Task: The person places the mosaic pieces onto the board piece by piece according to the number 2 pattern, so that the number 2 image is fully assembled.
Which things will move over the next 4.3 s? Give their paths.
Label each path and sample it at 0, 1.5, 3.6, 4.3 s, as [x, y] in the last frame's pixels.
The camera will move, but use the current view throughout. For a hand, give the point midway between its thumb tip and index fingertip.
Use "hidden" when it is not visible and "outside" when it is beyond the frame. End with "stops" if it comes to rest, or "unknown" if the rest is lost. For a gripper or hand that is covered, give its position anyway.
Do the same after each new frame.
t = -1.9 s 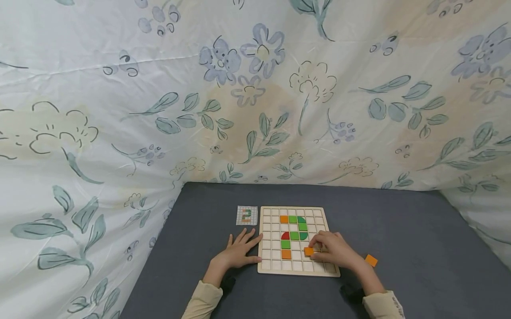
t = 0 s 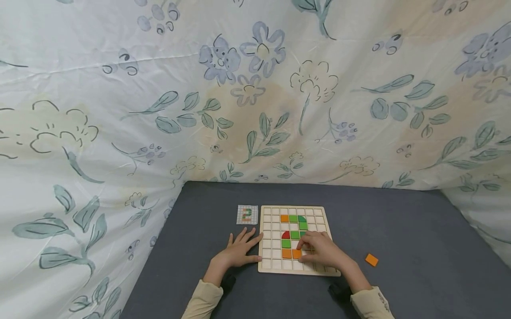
right hand: [300, 258] [316, 256] [351, 255] [361, 259]

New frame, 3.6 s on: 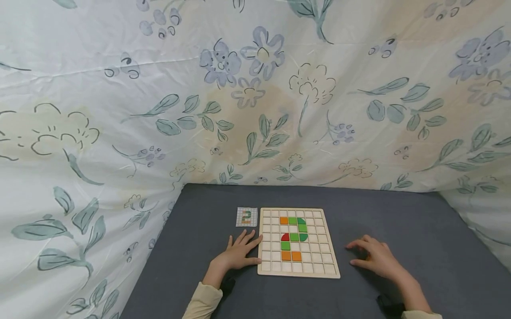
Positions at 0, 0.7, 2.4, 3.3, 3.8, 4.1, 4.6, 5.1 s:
orange square tile: hidden [371, 261] [367, 259] [345, 252] [332, 252] [325, 252] [312, 253] [308, 254]
right hand: [350, 256] [360, 260] [370, 264] [348, 256] [334, 255] [326, 255] [314, 256] [309, 256]

